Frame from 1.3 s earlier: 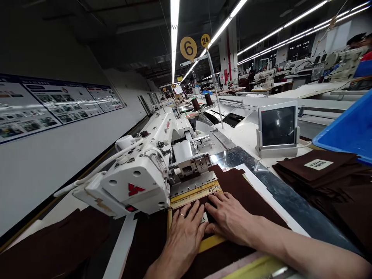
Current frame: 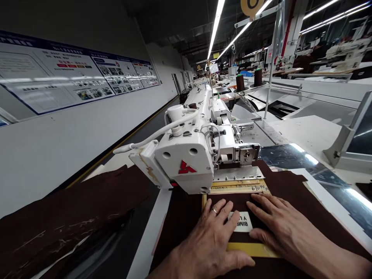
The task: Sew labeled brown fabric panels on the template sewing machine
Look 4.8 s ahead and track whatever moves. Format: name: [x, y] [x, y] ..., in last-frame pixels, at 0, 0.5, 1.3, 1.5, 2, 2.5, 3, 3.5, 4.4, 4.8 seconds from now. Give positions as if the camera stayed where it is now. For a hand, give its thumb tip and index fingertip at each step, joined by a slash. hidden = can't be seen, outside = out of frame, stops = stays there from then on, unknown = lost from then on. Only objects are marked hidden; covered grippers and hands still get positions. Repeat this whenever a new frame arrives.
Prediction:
brown fabric panel with white label: [242, 223] [242, 224] [237, 223] [233, 223] [225, 223] [216, 226] [201, 227] [190, 228] [179, 228] [178, 227]
left hand: [256, 271]/[241, 214] [255, 270]/[242, 213] [249, 267]/[238, 215] [243, 266]/[234, 214] [239, 268]/[227, 212] [232, 267]/[223, 211] [224, 265]/[220, 212] [216, 262]/[215, 214] [206, 258]/[208, 211] [201, 221]/[209, 204]
right hand: [252, 229]/[246, 205] [252, 229]/[247, 205] [248, 227]/[242, 204] [246, 227]/[238, 204] [237, 228]/[229, 205] [226, 227]/[220, 207] [221, 227]/[216, 209] [215, 229]/[211, 216] [213, 245]/[207, 230] [213, 245]/[206, 228]

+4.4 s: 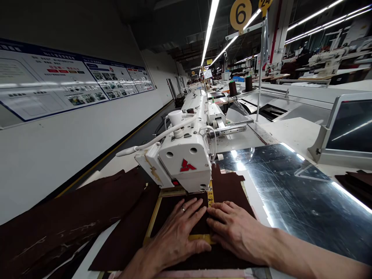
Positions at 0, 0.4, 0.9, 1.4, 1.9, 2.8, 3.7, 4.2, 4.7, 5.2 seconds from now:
left hand: [207, 251]/[208, 208] [201, 218]/[208, 202] [207, 226]/[211, 200] [201, 228]/[210, 203] [198, 243]/[204, 213] [198, 228]/[207, 209] stops
right hand: [213, 237]/[207, 225] [213, 238]/[205, 223] [217, 230]/[211, 228] [210, 249]/[209, 241] [207, 245]/[213, 240] [208, 244]/[212, 239] stops

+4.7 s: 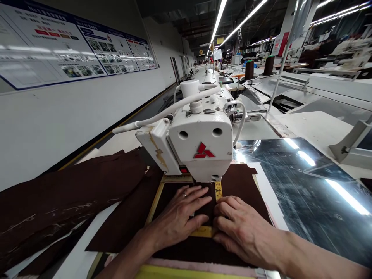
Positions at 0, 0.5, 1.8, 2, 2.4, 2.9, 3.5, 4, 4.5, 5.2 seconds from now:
left hand: [204, 218]/[214, 199] [204, 217]/[213, 199] [205, 215]/[214, 199] [204, 215]/[214, 200] [204, 215]/[214, 200] [204, 216]/[214, 200] [203, 217]/[210, 203] [205, 244]/[215, 227] [201, 239]/[213, 226] [201, 234]/[211, 229]
right hand: [217, 236]/[219, 233] [217, 235]/[219, 232] [223, 219]/[220, 220] [223, 219]/[221, 221] [224, 220]/[223, 223] [224, 220]/[222, 223] [226, 214]/[228, 225] [226, 214]/[226, 224] [225, 210]/[225, 217] [222, 230]/[225, 231]

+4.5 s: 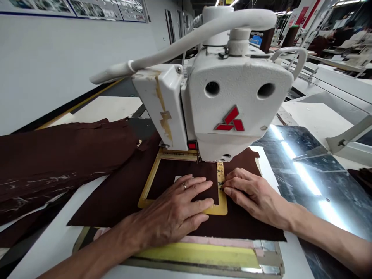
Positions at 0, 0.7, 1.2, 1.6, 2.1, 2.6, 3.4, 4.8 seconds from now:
brown fabric panel with white label: [183, 188] [181, 188] [182, 188] [182, 186] [180, 189] [180, 190] [179, 188] [186, 166]
left hand: [201, 215]/[214, 204] [201, 211]/[211, 207] [201, 210]/[212, 208] [206, 193]/[220, 183] [209, 191]/[220, 182] [201, 204]/[216, 191] [200, 206]/[215, 189] [201, 179]/[211, 172]
right hand: [230, 191]/[228, 197] [223, 208]/[225, 209] [220, 229]/[208, 206] [210, 226]/[205, 207] [210, 231]/[205, 210] [206, 231]/[205, 208] [211, 224]/[210, 210] [224, 204]/[215, 193]

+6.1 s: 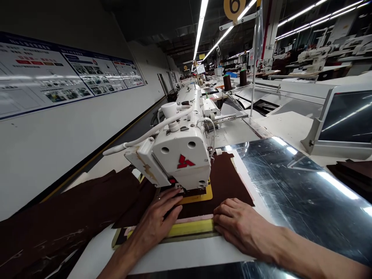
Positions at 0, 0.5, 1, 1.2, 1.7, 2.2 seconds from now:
brown fabric panel with white label: [183, 192] [199, 189] [229, 183] [229, 183] [230, 183] [202, 243]
left hand: [178, 209]/[184, 197] [155, 240]/[157, 217] [156, 249]/[155, 227] [160, 244]/[158, 225] [175, 207]/[175, 202] outside
right hand: [219, 228]/[216, 229] [223, 220]/[218, 221] [226, 248]/[219, 244] [225, 260]/[225, 260] [222, 257]/[227, 258] [233, 239]/[227, 236]

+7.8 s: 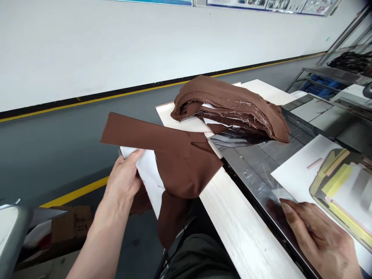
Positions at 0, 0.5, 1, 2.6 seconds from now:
brown fabric panel with white label: hidden hidden [164, 160] [193, 173]

